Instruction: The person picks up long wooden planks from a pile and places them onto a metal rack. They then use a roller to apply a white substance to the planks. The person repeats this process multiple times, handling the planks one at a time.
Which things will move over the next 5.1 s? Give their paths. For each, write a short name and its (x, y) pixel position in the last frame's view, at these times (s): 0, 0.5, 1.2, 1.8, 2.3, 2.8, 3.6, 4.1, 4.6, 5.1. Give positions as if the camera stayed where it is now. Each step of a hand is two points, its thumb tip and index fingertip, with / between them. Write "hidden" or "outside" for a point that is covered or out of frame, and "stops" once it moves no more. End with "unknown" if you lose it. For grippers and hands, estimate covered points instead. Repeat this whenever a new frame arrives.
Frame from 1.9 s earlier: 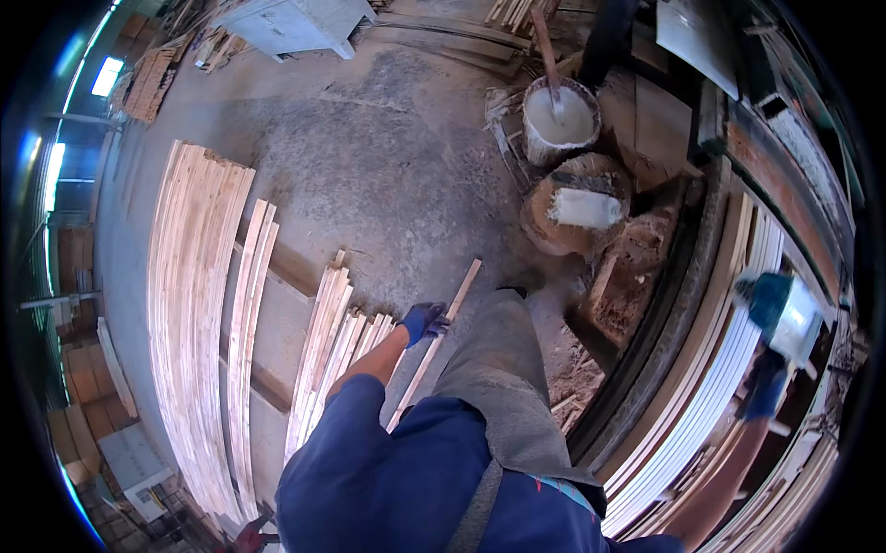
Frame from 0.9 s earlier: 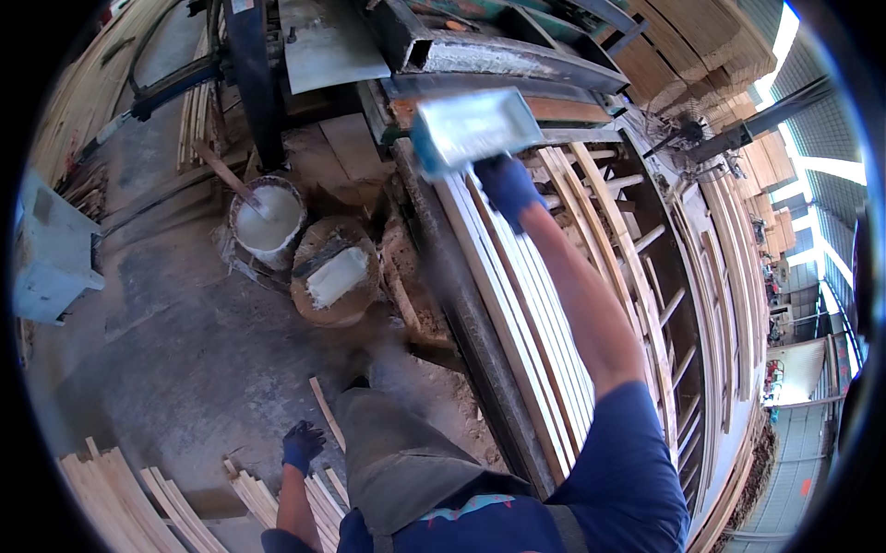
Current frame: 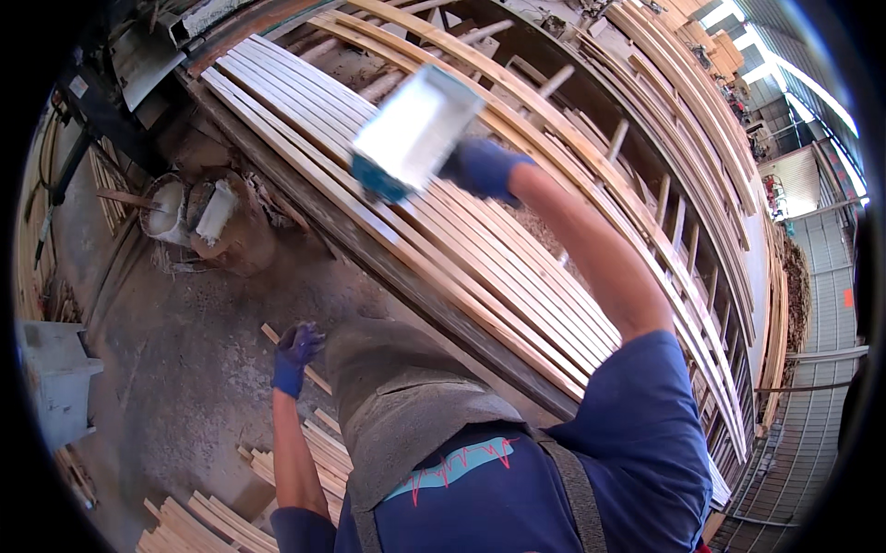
teal glue roller with hopper: (413, 134) (603, 310) (702, 427) (712, 458) (720, 475) (722, 483) (726, 490) (728, 497) stops
left hand: (303, 330)/(311, 327) (411, 456)/(411, 452) (540, 505)/(540, 503) (604, 517)/(602, 514) (623, 523)/(620, 520) (646, 526)/(644, 525) (661, 537)/(658, 535) (666, 536)/(663, 535) (679, 529)/(677, 528) (722, 511)/(723, 509)
right hand: (445, 174)/(446, 175) (620, 339)/(613, 335) (701, 441)/(697, 437) (711, 466)/(709, 464) (717, 478)/(716, 476) (722, 488)/(722, 488) (725, 494)/(724, 493) (726, 499)/(725, 497) (728, 500)/(728, 498) (730, 502)/(731, 502)

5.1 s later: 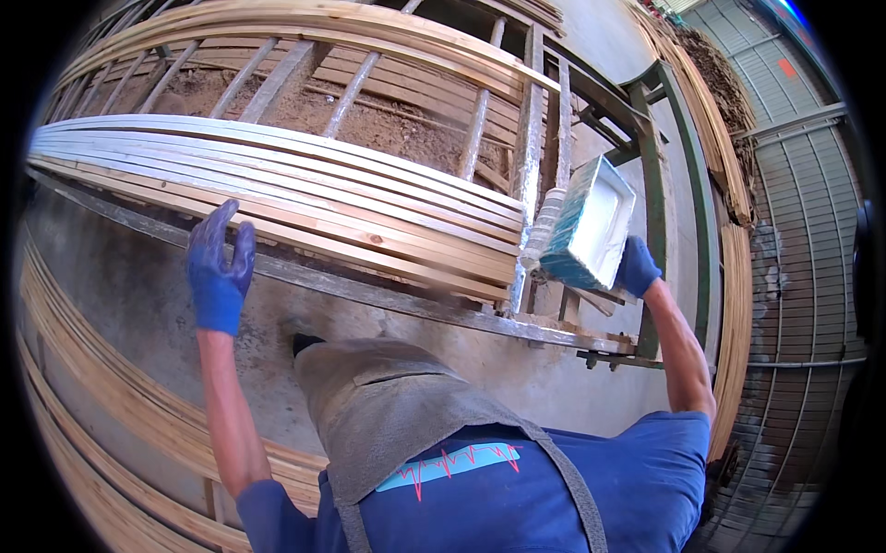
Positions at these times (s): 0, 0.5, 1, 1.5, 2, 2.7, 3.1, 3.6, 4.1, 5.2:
teal glue roller with hopper: (584, 225) (506, 187) (607, 251) (601, 242) (452, 153) (558, 299) (347, 191) (393, 230) (594, 259) (249, 169)
pair of long thin wooden planks: (263, 228) (236, 210) (250, 240) (258, 235) (244, 227) (243, 233) (191, 201) (196, 216) (167, 209) (154, 176)
left hand: (251, 227)/(239, 207) (302, 251)/(272, 219) (288, 260)/(272, 214) (291, 259)/(281, 213) (291, 259)/(279, 216) (286, 261)/(278, 217) (170, 213)/(163, 178) (141, 208)/(142, 175) (145, 211)/(145, 185) (139, 197)/(140, 173)
right hand: (602, 260)/(605, 258) (532, 221)/(532, 212) (620, 281)/(617, 272) (610, 280)/(614, 274) (485, 195)/(492, 199) (575, 329)/(575, 325) (384, 223)/(398, 225) (418, 264)/(429, 264) (605, 279)/(596, 279) (258, 195)/(268, 192)

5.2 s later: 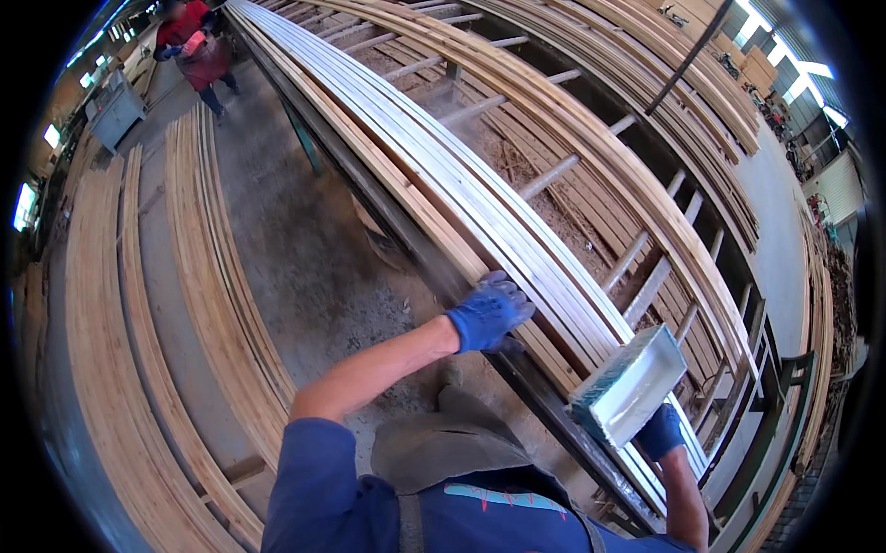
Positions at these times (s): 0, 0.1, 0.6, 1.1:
teal glue roller with hopper: (626, 386) (612, 366) (486, 209) (479, 185)
pair of long thin wooden planks: (464, 256) (442, 237) (353, 138) (339, 124)
left hand: (528, 339)/(525, 303) (493, 309)/(491, 268) (345, 119)/(348, 110) (338, 132)/(345, 110)
right hand: (633, 418)/(634, 415) (615, 398)/(616, 391) (490, 238)/(497, 235) (472, 211)/(477, 207)

